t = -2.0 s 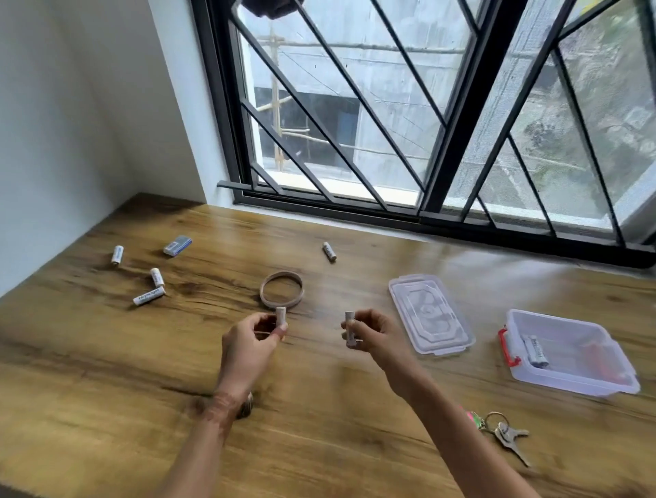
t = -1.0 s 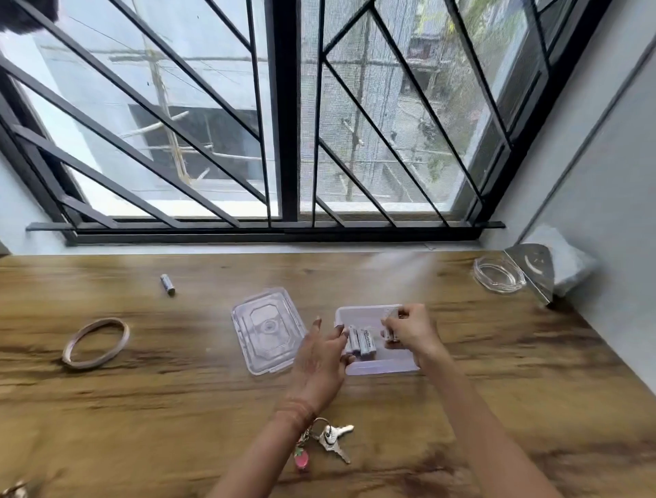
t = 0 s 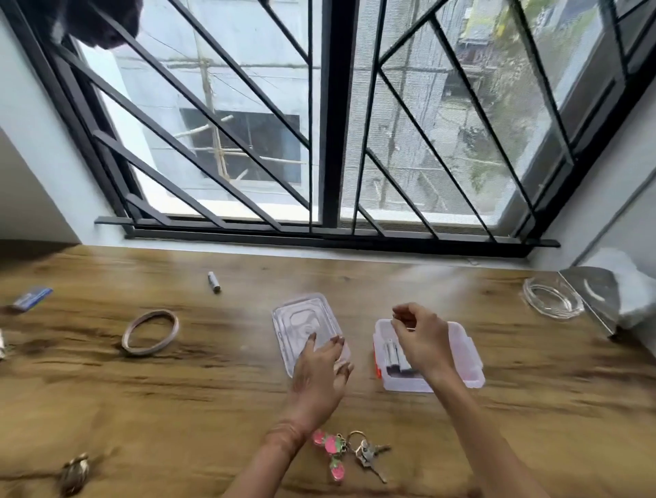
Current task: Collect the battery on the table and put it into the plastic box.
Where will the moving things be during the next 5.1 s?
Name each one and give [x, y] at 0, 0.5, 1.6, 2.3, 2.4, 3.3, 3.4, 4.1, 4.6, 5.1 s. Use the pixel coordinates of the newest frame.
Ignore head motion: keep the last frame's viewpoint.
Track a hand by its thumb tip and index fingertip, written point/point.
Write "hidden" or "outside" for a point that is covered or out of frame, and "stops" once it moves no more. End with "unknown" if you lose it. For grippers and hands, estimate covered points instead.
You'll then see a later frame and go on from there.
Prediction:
white AA battery: [407, 352] [394, 350] hidden hidden hidden hidden hidden hidden hidden hidden
white AA battery: [414, 350] [400, 350] hidden hidden hidden hidden hidden hidden hidden hidden
white AA battery: [214, 281] [214, 281] [199, 300] [232, 335] [268, 340] [437, 350] [438, 349] [445, 356] stops
white AA battery: outside outside outside [226, 353] [258, 354] [430, 353] [430, 352] [430, 352] hidden hidden
left hand: [349, 354]/[340, 326] [203, 337]/[194, 314] outside [228, 339]/[236, 338] [254, 342]/[262, 340] [390, 367]/[392, 330] [388, 368]/[390, 331] [295, 355]/[289, 324] [44, 348]/[47, 328] outside
right hand: [396, 319]/[393, 308] [219, 297]/[223, 283] [192, 303]/[192, 299] [226, 338]/[220, 337] [251, 350]/[244, 344] [434, 347]/[440, 349] [443, 354]/[441, 354] [312, 325]/[317, 308] [64, 325]/[78, 316] outside

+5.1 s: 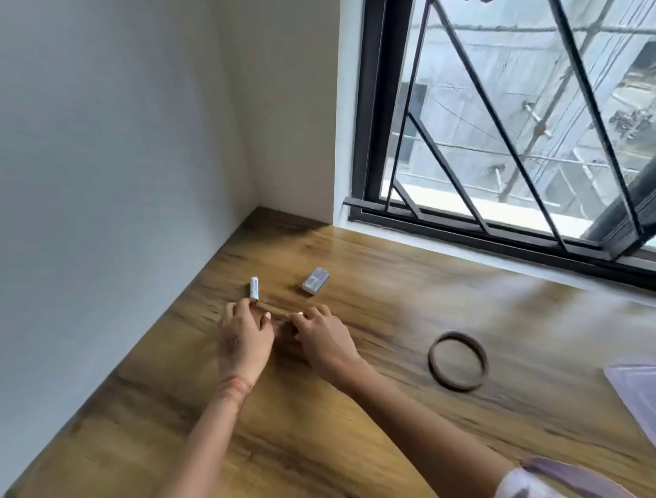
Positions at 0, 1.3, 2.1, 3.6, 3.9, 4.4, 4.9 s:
white AA battery: [298, 318] outside outside outside outside outside hidden
white AA battery: [254, 290] outside outside outside outside outside hidden
clear plastic lid: [638, 395] [638, 395] [638, 395] outside outside outside outside
left hand: [266, 316]/[250, 305] outside outside outside outside outside outside
right hand: [303, 332]/[296, 314] outside outside outside outside outside outside

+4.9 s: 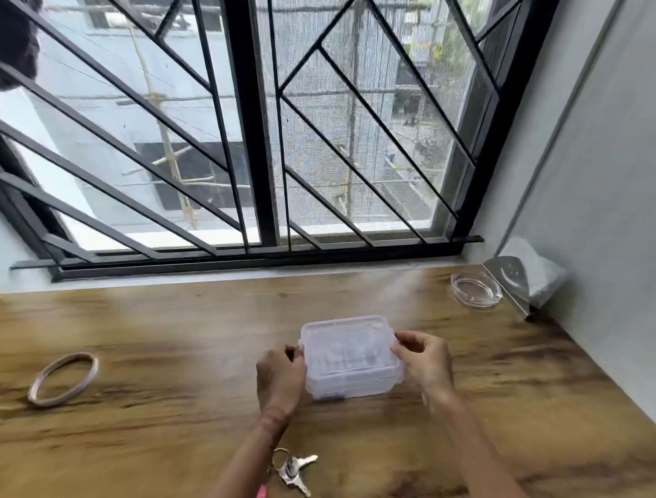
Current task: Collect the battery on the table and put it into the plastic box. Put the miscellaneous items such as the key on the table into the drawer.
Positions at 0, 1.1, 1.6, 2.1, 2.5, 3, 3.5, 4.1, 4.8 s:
clear plastic box with red latches: [352, 370] [351, 369] [350, 368] [349, 368] [388, 365] [542, 356] [583, 360] [580, 356] [571, 352]
clear plastic lid: [350, 350] [349, 355] [350, 354] [348, 353] [387, 350] [548, 347] [590, 352] [587, 347] [575, 344]
left hand: [297, 342]/[297, 353] [310, 353]/[309, 367] [312, 360]/[304, 341] [310, 358]/[307, 346] [347, 342]/[338, 321] [409, 354]/[406, 340] [417, 356]/[419, 348] [413, 364]/[415, 359] [316, 411]/[321, 403]
right hand: [390, 346]/[395, 333] [393, 356]/[395, 354] [392, 358]/[394, 337] [391, 355]/[389, 366] [431, 359]/[430, 371] [583, 386]/[586, 397] [612, 386]/[609, 384] [610, 375]/[607, 382] [454, 371]/[463, 362]

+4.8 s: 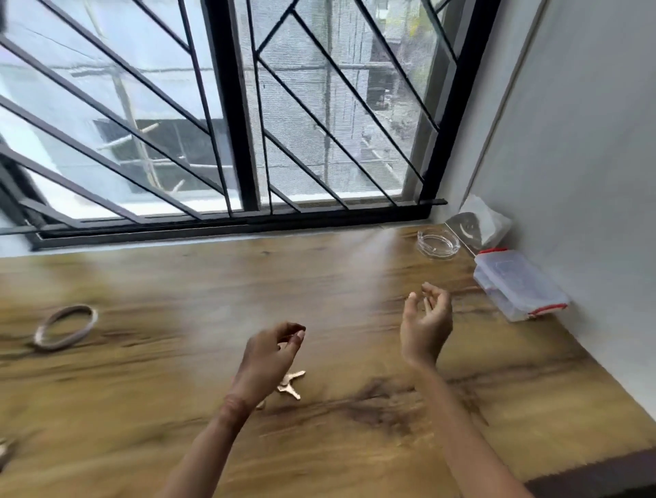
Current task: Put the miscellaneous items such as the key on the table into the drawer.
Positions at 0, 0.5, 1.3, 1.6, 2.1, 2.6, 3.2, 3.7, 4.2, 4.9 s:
left hand: [300, 330]/[304, 326] outside/[31, 480] outside outside outside outside outside outside unknown
right hand: [413, 296]/[421, 288] [211, 425]/[211, 415] outside outside outside outside outside outside outside unknown

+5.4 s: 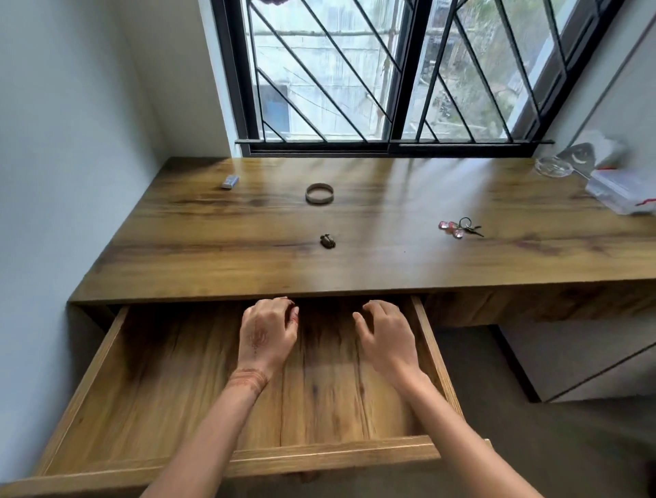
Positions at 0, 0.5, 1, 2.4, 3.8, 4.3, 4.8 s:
keys with pink strawberry keychain: [459, 228] [459, 228] [455, 226] [360, 368] hidden hidden hidden
small bronze hair claw clip: [327, 241] [327, 241] [327, 241] [319, 367] hidden hidden hidden
thin roll of tape: [320, 194] [320, 194] [320, 194] [320, 194] [320, 193] [323, 190] [314, 223]
small blue box: [231, 182] [231, 182] [231, 182] [231, 182] [231, 182] [229, 183] [235, 229]
left hand: [294, 310]/[289, 304] [330, 249]/[320, 235] [338, 241]/[329, 233] [336, 377]/[320, 363] [261, 200]/[221, 189] [232, 185]/[220, 187] [241, 238]/[230, 238]
right hand: [357, 312]/[363, 302] [435, 240]/[443, 232] [462, 226]/[465, 221] [361, 361]/[362, 359] [311, 208]/[316, 204] [317, 208]/[317, 205] [308, 236]/[306, 236]

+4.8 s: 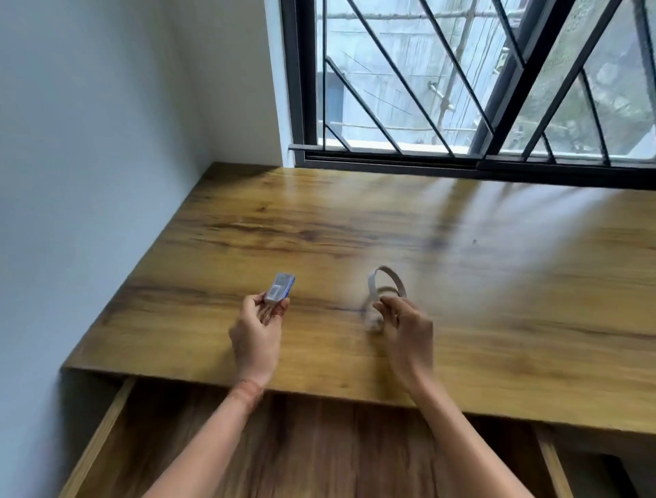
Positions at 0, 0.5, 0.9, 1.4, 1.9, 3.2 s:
thin roll of tape: [387, 287] [295, 495] outside outside outside hidden
small blue box: [279, 287] [221, 488] outside outside outside hidden
wooden desk drawer: [313, 452] [313, 452] [313, 452] [313, 452] [327, 479] [323, 396]
left hand: [285, 301]/[270, 297] outside/[209, 488] outside/[198, 495] outside outside/[235, 479] [251, 405]/[266, 362]
right hand: [377, 307]/[374, 305] outside outside outside outside [327, 385]/[328, 351]

